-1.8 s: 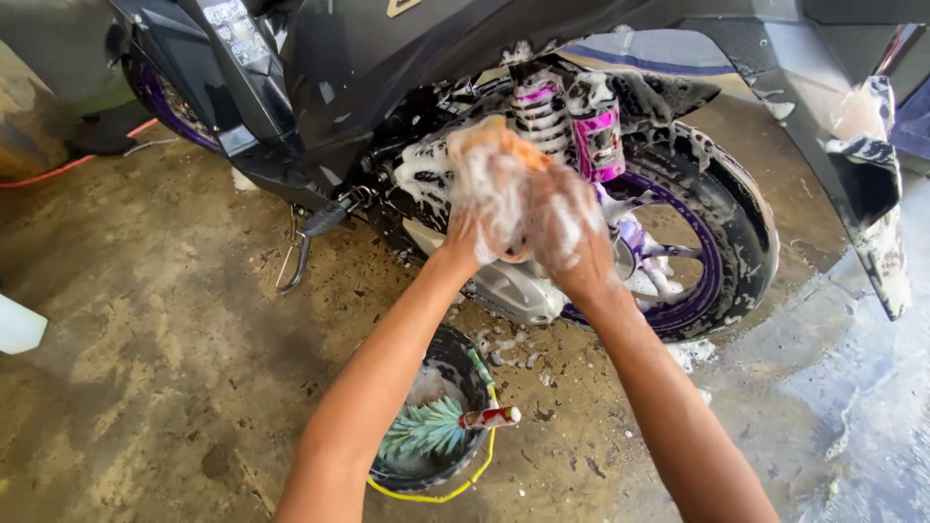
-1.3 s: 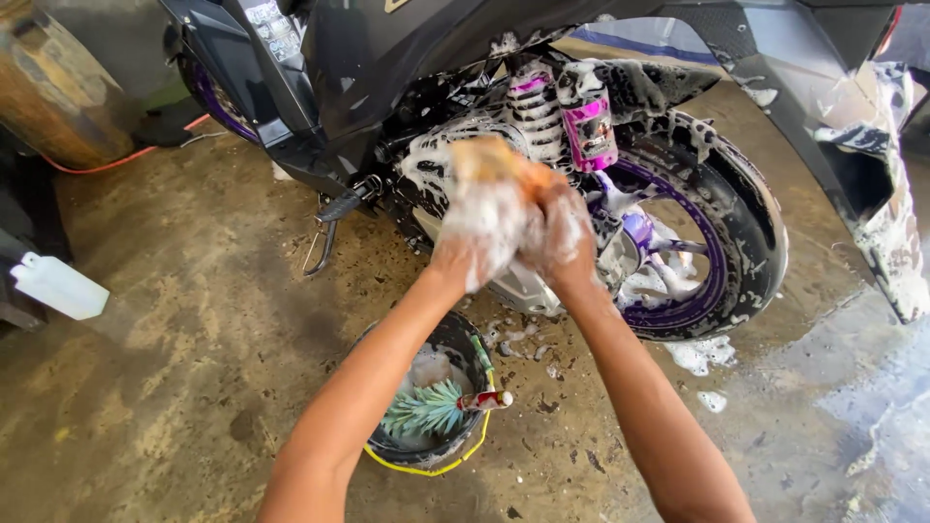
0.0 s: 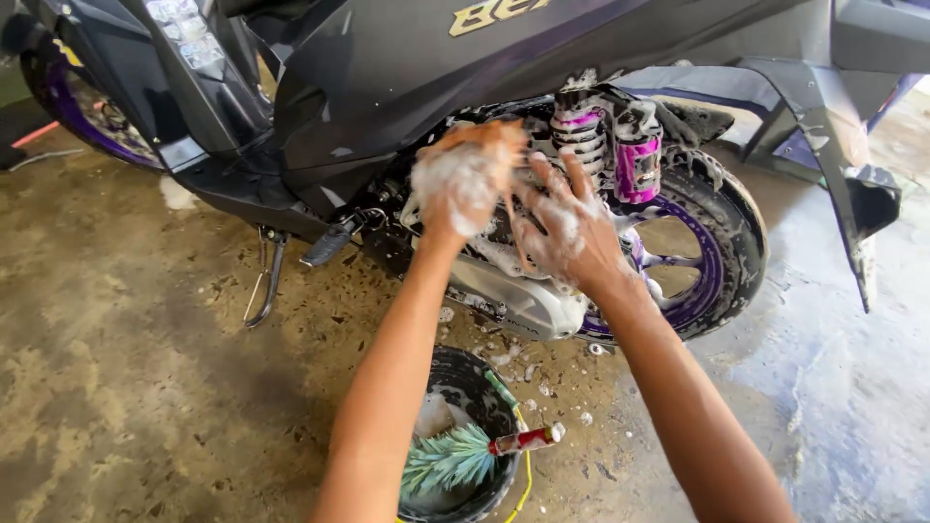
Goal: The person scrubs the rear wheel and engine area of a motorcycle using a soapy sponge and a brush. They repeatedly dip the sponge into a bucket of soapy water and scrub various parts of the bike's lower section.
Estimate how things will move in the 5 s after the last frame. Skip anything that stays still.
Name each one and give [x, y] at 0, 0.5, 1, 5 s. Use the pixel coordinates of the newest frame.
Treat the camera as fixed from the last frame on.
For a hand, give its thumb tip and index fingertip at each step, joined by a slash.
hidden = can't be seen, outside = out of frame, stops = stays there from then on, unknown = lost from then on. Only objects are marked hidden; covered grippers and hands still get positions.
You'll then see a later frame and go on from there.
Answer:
soapy orange sponge: [477, 154] [467, 155] [449, 153] [494, 154]
left hand: [495, 165]/[481, 156] [514, 193]/[499, 163] [472, 154]/[470, 136] [457, 173]/[482, 142]
right hand: [524, 214]/[523, 181] [523, 234]/[544, 166] [527, 229]/[545, 201] [583, 226]/[578, 210]

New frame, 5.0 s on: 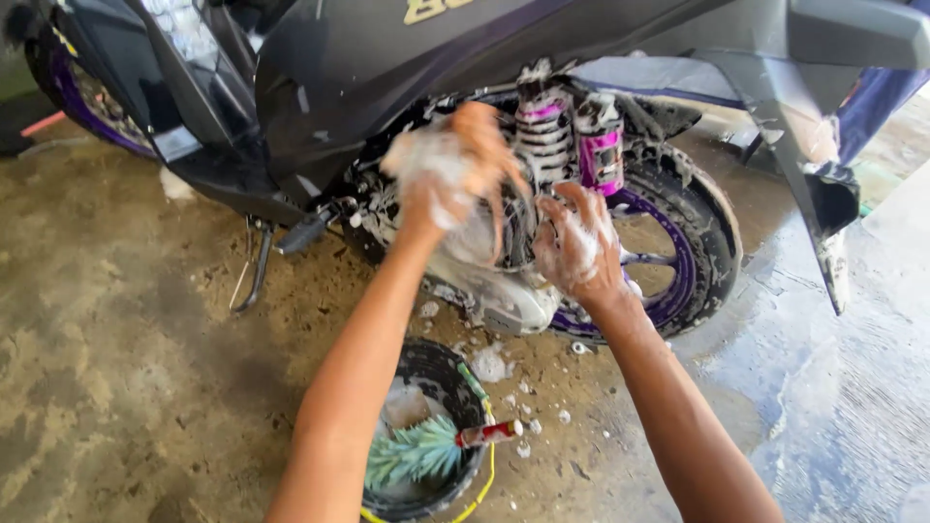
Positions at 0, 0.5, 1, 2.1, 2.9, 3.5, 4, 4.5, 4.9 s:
soapy orange sponge: [462, 148] [435, 159] [454, 152] [519, 176] [494, 197] [465, 169] [513, 159] [500, 134] [501, 125]
left hand: [425, 167]/[450, 136] [432, 133]/[443, 130] [477, 145]/[471, 178] [559, 236]/[561, 183] [497, 248]/[487, 193] [465, 184]/[475, 161] [520, 158]/[531, 157] [513, 142]/[514, 156] [494, 139]/[505, 135]
right hand: [550, 225]/[542, 207] [528, 231]/[520, 211] [532, 234]/[519, 213] [560, 210]/[561, 209] [493, 261]/[489, 216] [492, 225]/[504, 181] [487, 223]/[505, 190] [486, 221]/[501, 198] [488, 223]/[521, 174]

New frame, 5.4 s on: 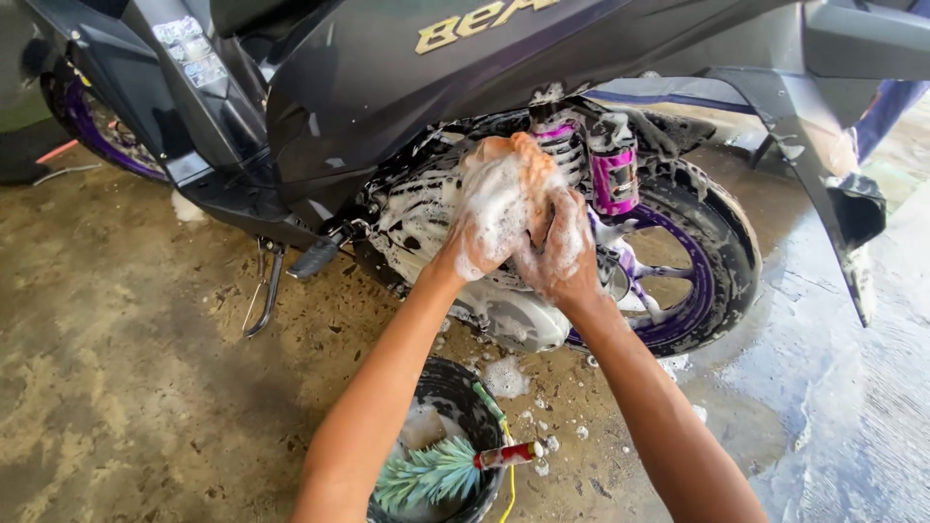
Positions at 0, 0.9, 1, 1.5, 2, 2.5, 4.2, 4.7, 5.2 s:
soapy orange sponge: [516, 167] [612, 142] [609, 135] [573, 136] [535, 153] [650, 155] [566, 83] [488, 123] [494, 136]
left hand: [527, 205]/[538, 162] [583, 157]/[581, 137] [577, 162]/[571, 132] [548, 218]/[507, 160] [550, 224]/[517, 168] [551, 230]/[517, 160] [465, 195]/[450, 152] [469, 164]/[446, 127] [474, 163]/[456, 135]
right hand: [521, 232]/[546, 192] [605, 173]/[625, 134] [590, 169]/[631, 115] [577, 130]/[603, 104] [533, 185]/[528, 157] [649, 138]/[651, 136] [605, 47]/[582, 79] [478, 170]/[463, 139] [485, 157]/[470, 139]

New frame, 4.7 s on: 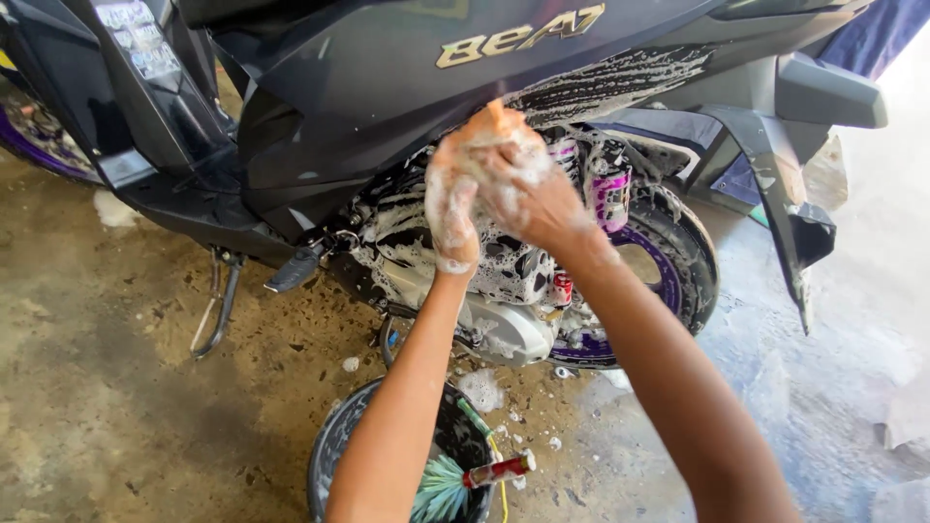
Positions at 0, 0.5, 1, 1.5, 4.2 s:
soapy orange sponge: [491, 141] [494, 153] [525, 151] [503, 156] [520, 225]
left hand: [474, 181]/[450, 142] [477, 180]/[458, 150] [470, 193]/[459, 149] [431, 193]/[430, 161] [494, 252]/[486, 203]
right hand: [479, 186]/[465, 154] [485, 174]/[468, 155] [519, 136]/[506, 152] [492, 157]/[497, 150] [508, 240]/[514, 257]

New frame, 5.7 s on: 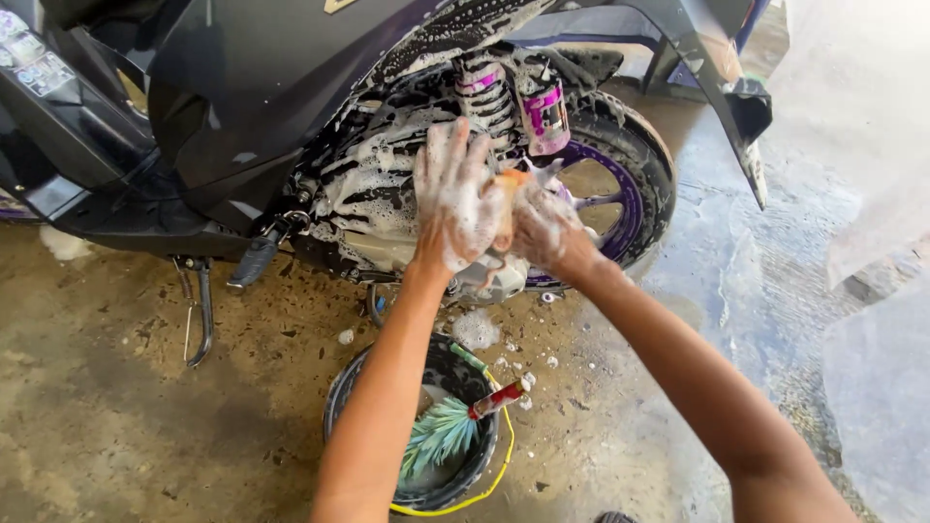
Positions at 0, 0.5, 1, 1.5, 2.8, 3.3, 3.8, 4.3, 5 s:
soapy orange sponge: [511, 196] [523, 210] [520, 209] [535, 183] [527, 193] [549, 210] [548, 202] [556, 207] [567, 231]
left hand: [488, 185]/[484, 139] [490, 201]/[484, 169] [510, 225]/[506, 182] [509, 211]/[477, 155] [504, 235]/[486, 161] [501, 226]/[488, 156] [507, 218]/[484, 156] [512, 226]/[487, 162] [491, 236]/[501, 196]
right hand: [516, 240]/[512, 210] [517, 249]/[518, 221] [525, 246]/[523, 223] [520, 201]/[528, 187] [536, 202]/[540, 164] [526, 257]/[534, 252] [528, 245]/[537, 235] [558, 241]/[562, 233] [525, 264]/[525, 268]

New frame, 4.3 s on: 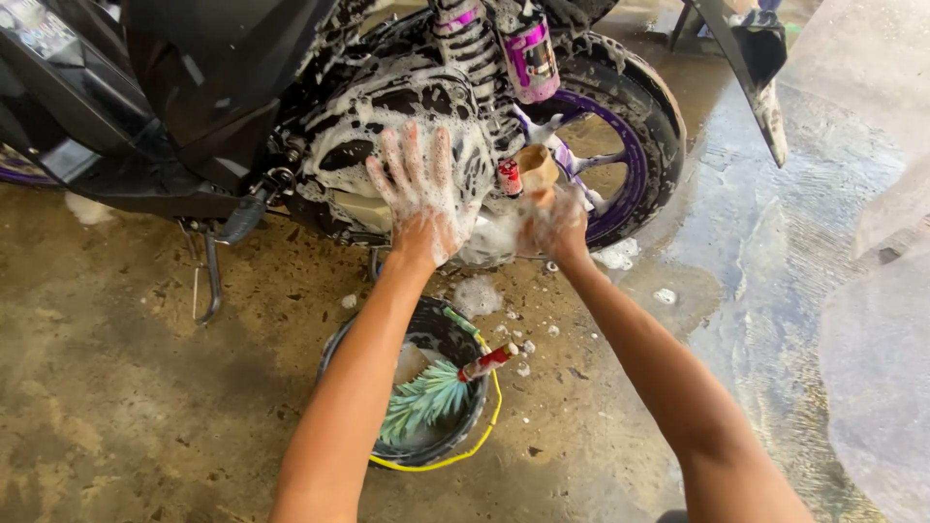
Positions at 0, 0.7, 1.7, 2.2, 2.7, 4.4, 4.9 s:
soapy orange sponge: [538, 177] [542, 202] [440, 219] [430, 225] [414, 231] [379, 224] [387, 226]
left hand: [475, 194]/[441, 124] [457, 205]/[455, 161] [418, 218]/[419, 194] [430, 241]/[426, 222] [397, 187]/[446, 193] [399, 206]/[392, 207] [417, 211]/[394, 218]
right hand: [539, 213]/[544, 205] [497, 235]/[499, 240] [430, 262]/[436, 231] [433, 262]/[407, 216] [449, 250]/[460, 218] [495, 248]/[493, 233] [474, 250]/[457, 223]

